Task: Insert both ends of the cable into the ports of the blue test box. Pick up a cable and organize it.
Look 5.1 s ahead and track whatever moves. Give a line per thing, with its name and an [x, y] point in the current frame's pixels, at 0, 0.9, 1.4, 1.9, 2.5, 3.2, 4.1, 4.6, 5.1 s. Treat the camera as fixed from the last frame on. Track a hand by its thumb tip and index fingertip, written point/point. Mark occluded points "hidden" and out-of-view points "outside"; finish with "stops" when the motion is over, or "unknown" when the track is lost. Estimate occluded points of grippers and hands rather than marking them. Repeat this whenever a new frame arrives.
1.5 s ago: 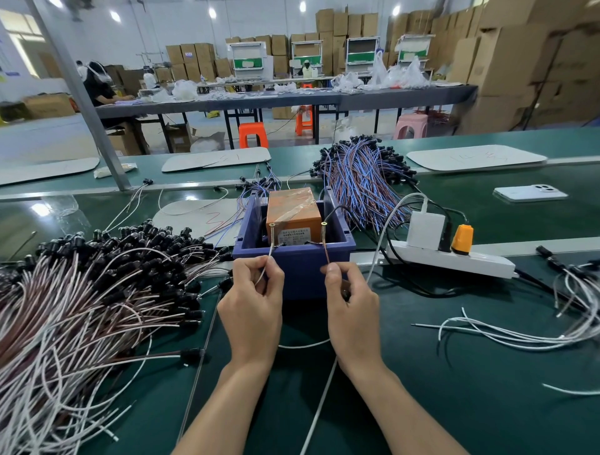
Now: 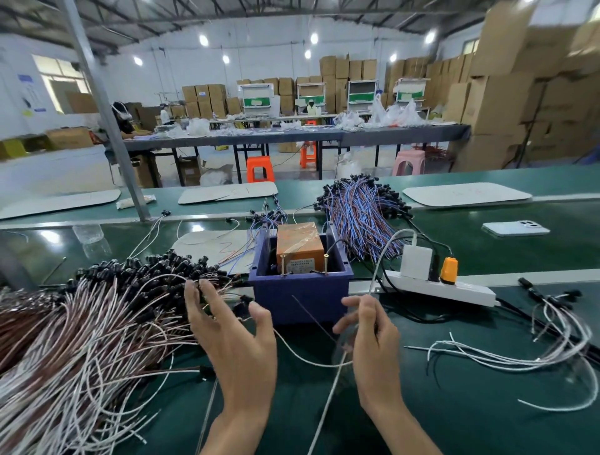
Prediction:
white and brown cable with black bulb socket: [323, 365] [312, 283] [177, 193] hidden hidden hidden hidden hidden hidden
white and brown cable with black bulb socket: hidden hidden hidden hidden hidden [131, 218] [333, 337] [335, 375] [301, 322]
left hand: [253, 306]/[199, 281] [271, 296]/[273, 294] [184, 188]/[190, 195] [203, 204]/[192, 197] [158, 273]/[162, 263] [144, 218]/[148, 225] [345, 336]/[390, 369] [295, 315]/[318, 330] [276, 292]/[298, 297]
right hand: [366, 295]/[341, 300] [409, 195]/[378, 203] [238, 324]/[231, 321] [234, 319]/[228, 318] [246, 326]/[242, 329] [249, 314]/[236, 316] [394, 266]/[376, 237] [350, 335]/[325, 331] [304, 338]/[292, 346]

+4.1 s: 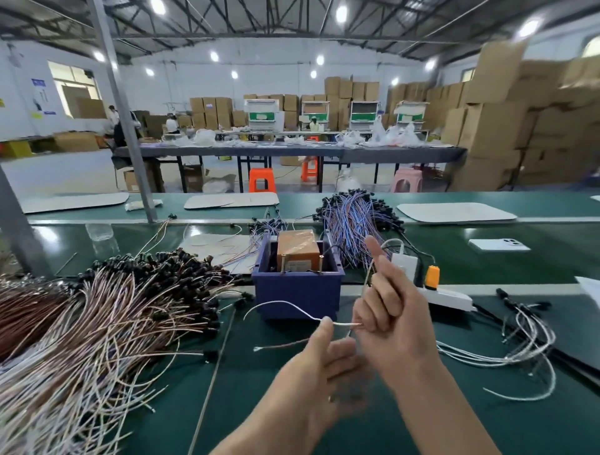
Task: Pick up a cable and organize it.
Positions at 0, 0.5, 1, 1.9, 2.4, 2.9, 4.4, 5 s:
white and brown cable with black bulb socket: [323, 321] [324, 353] [297, 310] [315, 355] [312, 334] [308, 322] [302, 325] [308, 328]
left hand: [333, 320]/[370, 350] [293, 304]/[311, 316] [277, 285]/[296, 290] [265, 308]/[279, 294] [264, 292]/[263, 296] [271, 286]/[270, 282] [273, 285]/[271, 286] [247, 282]/[253, 283]
right hand: [376, 263]/[363, 240] [337, 318]/[317, 316] [299, 322]/[288, 330] [335, 313]/[317, 316] [340, 298]/[339, 295] [335, 286]/[332, 283] [325, 294]/[326, 287] [333, 294]/[332, 294]

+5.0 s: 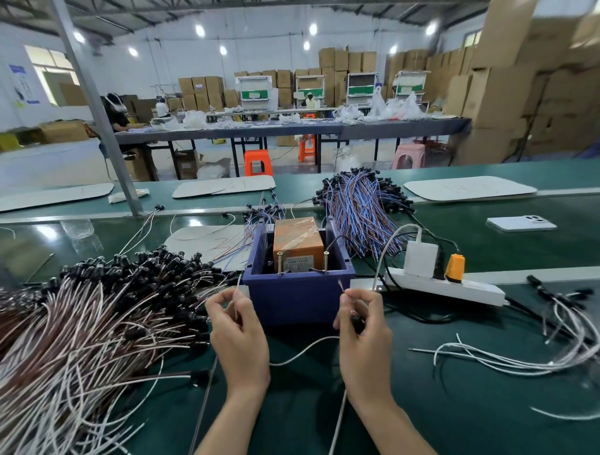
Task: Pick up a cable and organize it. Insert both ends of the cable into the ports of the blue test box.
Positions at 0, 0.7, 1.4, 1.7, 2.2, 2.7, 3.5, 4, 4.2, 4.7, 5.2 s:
white and brown cable with black bulb socket: [314, 344] [346, 374] [437, 400] [446, 401] [491, 260] [551, 343] hidden hidden hidden hidden hidden
white and brown cable with black bulb socket: hidden hidden hidden hidden hidden hidden hidden hidden hidden [161, 279] [289, 393]
left hand: [236, 289]/[243, 291] [280, 329]/[269, 296] [405, 396]/[390, 390] [412, 396]/[388, 395] [527, 258]/[517, 267] [566, 333]/[542, 348] [206, 329]/[213, 333] [181, 332]/[189, 318] [175, 337]/[186, 322] [199, 263]/[198, 249] [379, 396]/[380, 384]
right hand: [344, 300]/[342, 300] [404, 335]/[373, 334] [547, 339]/[522, 377] [575, 343]/[520, 328] [580, 372]/[548, 353] [580, 376]/[552, 381] [289, 343]/[278, 362] [301, 341]/[287, 363] [311, 333]/[295, 354] [328, 325]/[307, 341] [394, 311]/[392, 356]

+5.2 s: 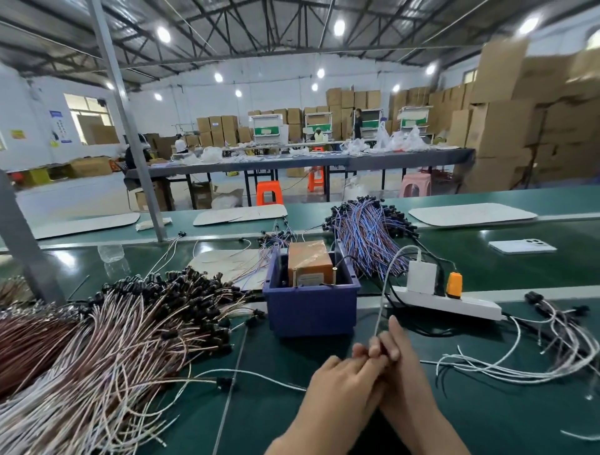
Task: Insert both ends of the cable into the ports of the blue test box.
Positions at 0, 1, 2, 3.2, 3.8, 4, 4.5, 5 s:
white and brown cable with black bulb socket: [305, 389] [328, 359] [292, 378] [282, 387] [306, 366] [313, 357] [310, 321] [313, 320]
left hand: [384, 392]/[385, 383] [256, 323]/[257, 316] [250, 323]/[271, 331] [244, 318]/[251, 327] [233, 325]/[243, 334] [246, 320]/[252, 327] [264, 301]/[265, 303] [275, 296]/[276, 296]
right hand: [395, 317]/[394, 356] [387, 339]/[373, 315] [313, 361]/[328, 368] [303, 377]/[311, 372] [345, 335]/[333, 334] [363, 321]/[352, 328] [349, 301]/[339, 303] [344, 300]/[340, 293]

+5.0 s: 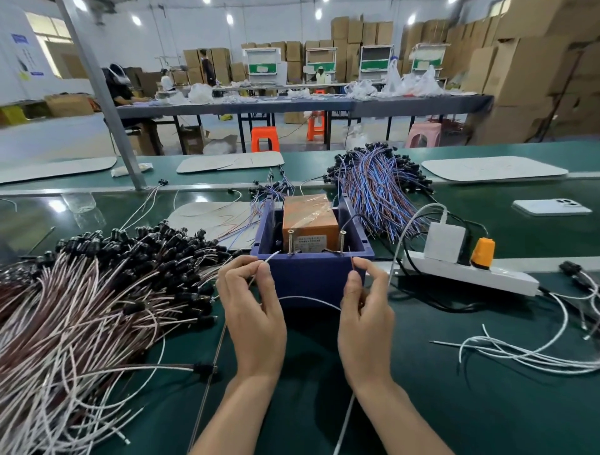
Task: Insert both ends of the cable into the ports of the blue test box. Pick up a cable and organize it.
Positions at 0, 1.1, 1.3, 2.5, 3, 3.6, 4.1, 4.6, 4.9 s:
white and brown cable with black bulb socket: [311, 298] [313, 296] [313, 296] [331, 341] [408, 386] outside outside hidden hidden
left hand: [263, 268]/[265, 268] [267, 257]/[269, 254] [267, 258]/[269, 255] [262, 289]/[255, 260] [450, 378]/[459, 332] [590, 424]/[575, 420] outside outside [391, 332]/[403, 340]
right hand: [352, 274]/[348, 265] [352, 273]/[349, 259] [353, 273]/[348, 258] [390, 301]/[375, 291] [491, 319]/[477, 314] outside outside outside [395, 345]/[382, 301]

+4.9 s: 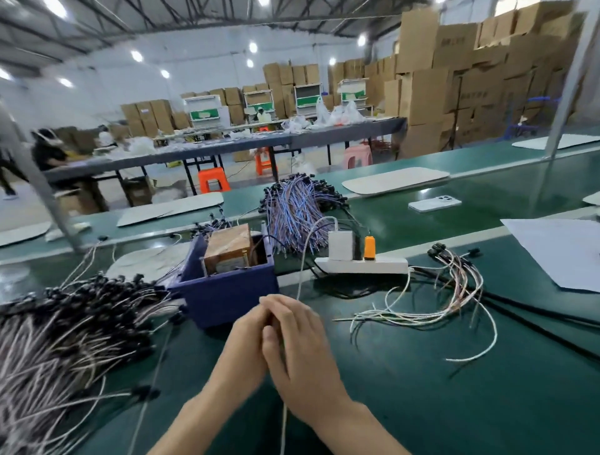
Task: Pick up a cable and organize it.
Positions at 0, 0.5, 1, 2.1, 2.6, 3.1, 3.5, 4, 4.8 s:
white and brown cable with black bulb socket: hidden hidden hidden [193, 320] [227, 312] [224, 328] [232, 337] [225, 347] [232, 359]
left hand: [280, 319]/[291, 324] [146, 364]/[142, 348] [153, 355]/[153, 339] [238, 340]/[247, 317] [220, 324]/[243, 337] [230, 332]/[238, 317] [218, 327]/[228, 317] [244, 333]/[255, 342] [106, 327]/[111, 310]
right hand: [270, 324]/[261, 295] [233, 332]/[221, 324] [240, 322]/[230, 314] [231, 334]/[223, 310] [275, 307]/[257, 304] [298, 287]/[301, 320] [272, 304]/[260, 293] [232, 324]/[218, 329] [269, 301]/[259, 301]

